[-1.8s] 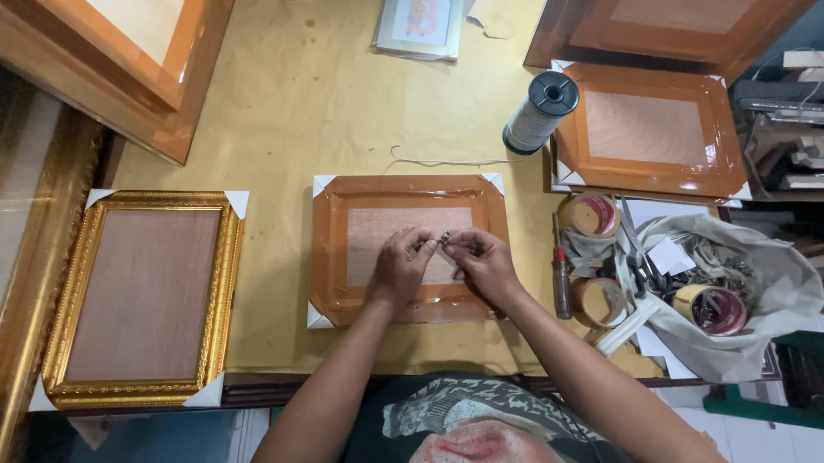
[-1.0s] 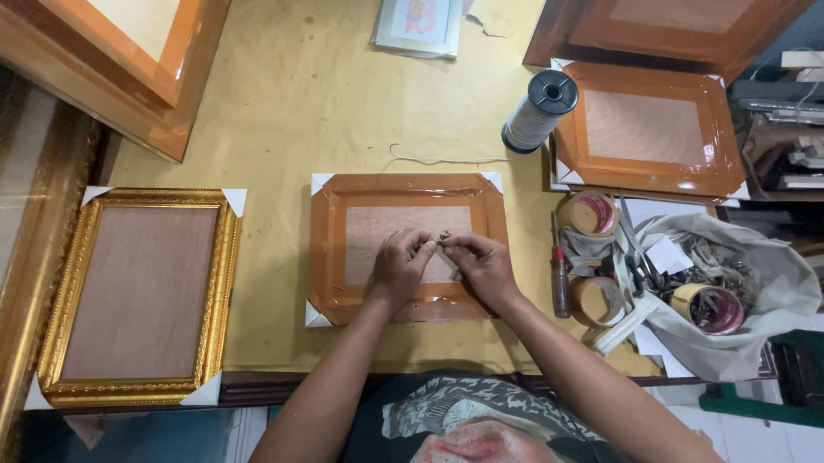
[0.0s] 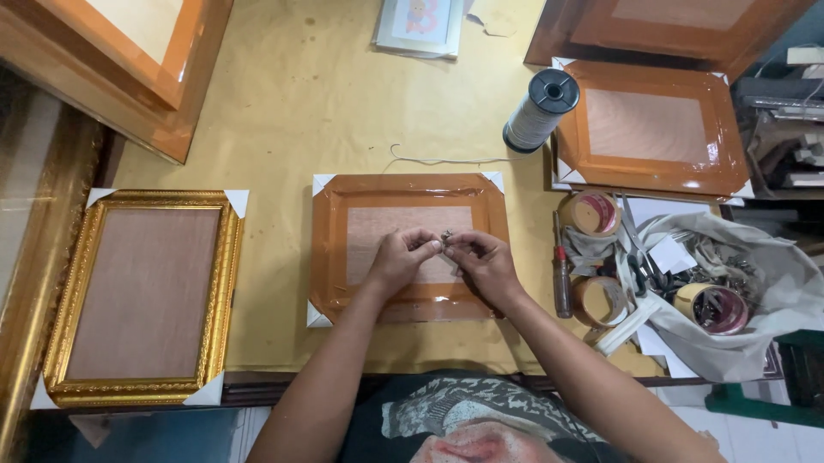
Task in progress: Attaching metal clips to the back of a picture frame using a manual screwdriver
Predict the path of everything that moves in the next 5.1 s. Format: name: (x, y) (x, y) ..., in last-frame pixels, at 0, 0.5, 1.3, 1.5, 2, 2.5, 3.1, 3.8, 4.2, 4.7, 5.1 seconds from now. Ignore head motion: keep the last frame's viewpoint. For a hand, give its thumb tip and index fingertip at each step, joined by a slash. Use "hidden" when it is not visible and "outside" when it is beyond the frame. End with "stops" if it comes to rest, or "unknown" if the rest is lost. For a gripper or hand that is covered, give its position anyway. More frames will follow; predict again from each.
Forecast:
right hand: (444, 251)/(447, 236) (442, 251)/(447, 236) (447, 252)/(452, 235) (448, 250)/(452, 236) (446, 251)/(443, 240) (462, 237)/(465, 235) (452, 238)/(455, 239) (457, 240)/(456, 228) (460, 238)/(461, 227) stops

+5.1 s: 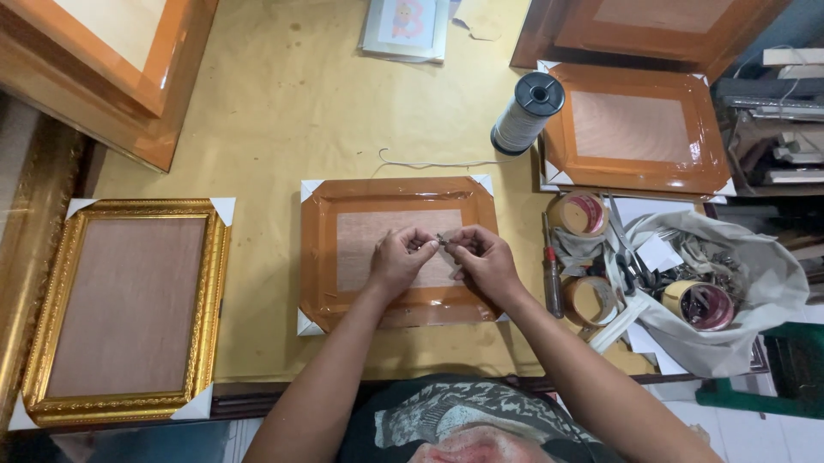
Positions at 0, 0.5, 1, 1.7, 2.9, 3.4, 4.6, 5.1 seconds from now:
left hand: (432, 246)/(431, 244) (435, 247)/(435, 248) (435, 254)/(436, 255) (432, 256)/(432, 256) (442, 260)/(442, 255) (445, 268)/(441, 258) (429, 259)/(431, 253) (427, 245)/(428, 242)
right hand: (450, 248)/(451, 238) (443, 251)/(445, 240) (441, 255)/(442, 247) (438, 260)/(439, 248) (447, 263)/(445, 263) (446, 263)/(445, 264) (443, 255)/(443, 255) (471, 230)/(460, 226)

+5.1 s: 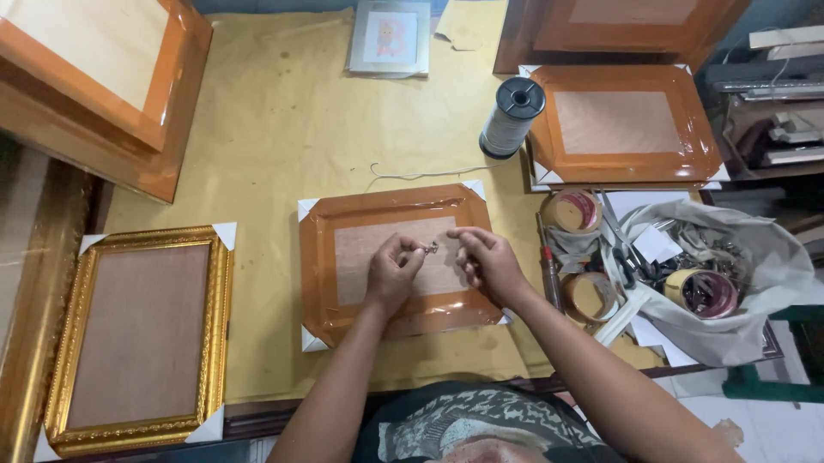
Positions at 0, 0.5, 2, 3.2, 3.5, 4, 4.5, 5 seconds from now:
small screw: hidden hidden hidden hidden hidden hidden (761, 271) (605, 254)
left hand: (423, 253)/(424, 250) (479, 269)/(475, 263) (725, 277)/(729, 275) (721, 276)/(725, 274) (719, 276)/(723, 274) (720, 274)/(724, 271) (720, 264)/(718, 259) (602, 262)/(597, 253)
right hand: (464, 235)/(453, 232) (645, 236)/(627, 228) (752, 267)/(742, 259) (745, 292)/(740, 285) (732, 282)/(735, 278) (741, 278)/(742, 276) (767, 277)/(750, 270) (622, 269)/(608, 258)

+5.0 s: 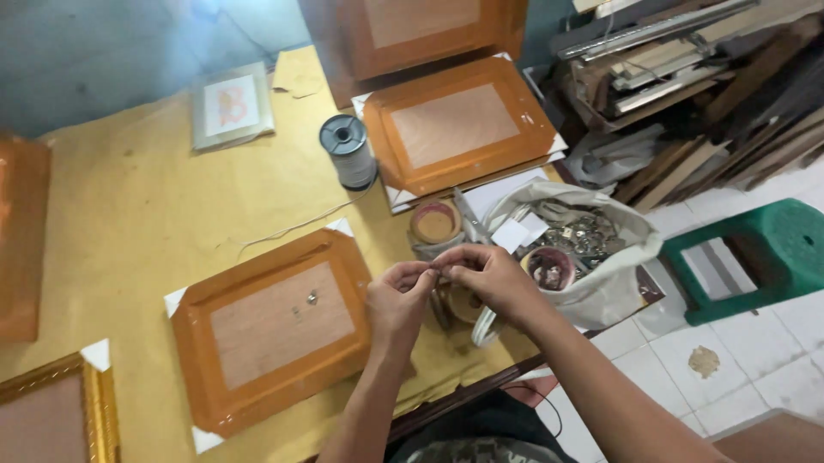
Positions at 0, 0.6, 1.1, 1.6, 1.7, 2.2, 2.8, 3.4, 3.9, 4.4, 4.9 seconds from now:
red-handled screwdriver: (429, 282) (429, 282) (429, 282) (429, 282) (429, 282) (429, 282) (410, 279) (283, 372) (211, 407) (206, 390) (204, 387)
metal hanger clip: (431, 268) (298, 339) (271, 370) (350, 364) (363, 351) (401, 317) (339, 319) (156, 396) (172, 378) (187, 380) (186, 382)
small screw: (434, 265) (300, 338) (271, 369) (351, 362) (365, 350) (401, 316) (339, 318) (249, 350) (173, 376) (188, 380) (188, 381)
left hand: (432, 274)/(430, 264) (298, 350)/(297, 339) (257, 385)/(254, 386) (350, 370)/(350, 366) (366, 361)/(367, 354) (400, 319)/(398, 321) (342, 323)/(337, 327) (162, 395)/(157, 398) (176, 386)/(167, 380) (180, 387)/(185, 378) (180, 387)/(187, 378)
right hand: (452, 275)/(439, 267) (298, 344)/(306, 326) (283, 369)/(288, 365) (352, 358)/(358, 373) (359, 361)/(373, 358) (421, 297)/(426, 293) (390, 300)/(404, 288) (246, 420)/(263, 396) (180, 444)/(194, 412) (179, 424)/(182, 399) (175, 420)/(178, 393)

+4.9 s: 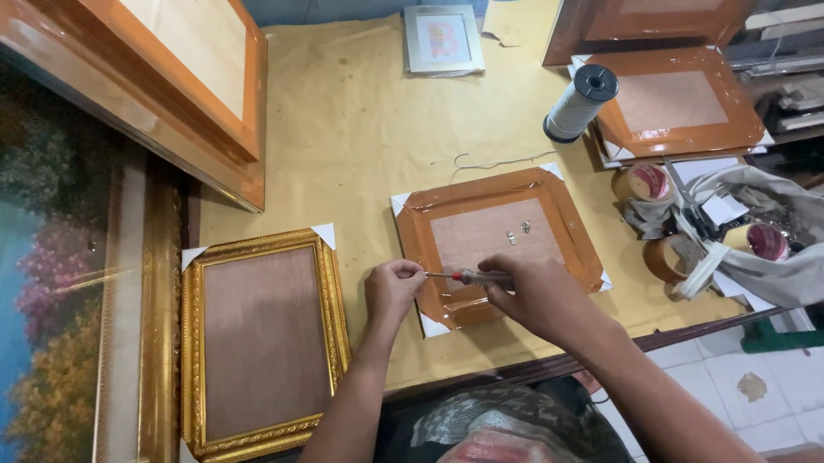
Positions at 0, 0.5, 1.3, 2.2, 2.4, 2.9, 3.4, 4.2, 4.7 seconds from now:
red-handled screwdriver: (470, 277) (465, 273) (443, 265) (442, 262) (442, 265) (446, 265) (452, 266) (450, 258) (444, 265)
right hand: (490, 290)/(480, 271) (490, 284)/(469, 273) (460, 268)/(450, 272) (454, 262)/(450, 263) (450, 259)/(461, 268) (459, 265)/(450, 265) (468, 278)/(456, 255) (489, 254)/(460, 245) (450, 263)/(472, 252)

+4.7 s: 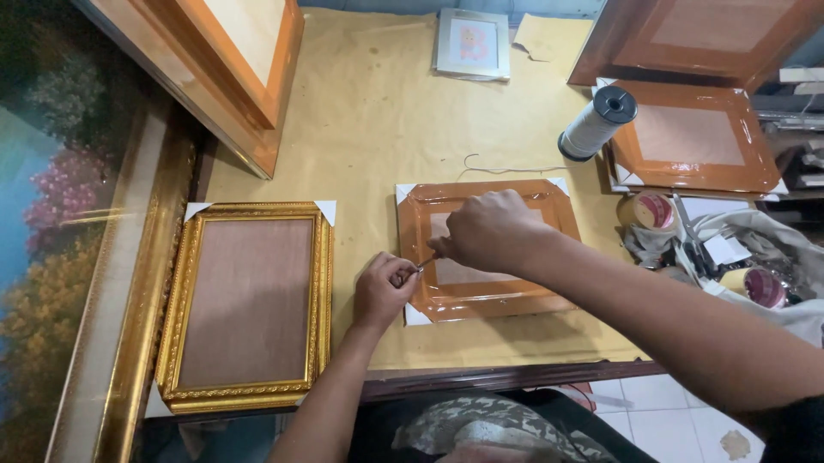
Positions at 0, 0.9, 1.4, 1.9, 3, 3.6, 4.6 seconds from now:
left hand: (416, 276)/(414, 270) (416, 271)/(414, 267) (410, 273)/(404, 267) (413, 273)/(397, 261) (415, 278)/(410, 274) (415, 278)/(415, 253) (414, 275)/(396, 257)
right hand: (442, 247)/(466, 243) (459, 237)/(464, 239) (449, 246)/(464, 251) (447, 248)/(459, 258) (453, 243)/(462, 253) (450, 244)/(457, 257) (452, 243)/(455, 254)

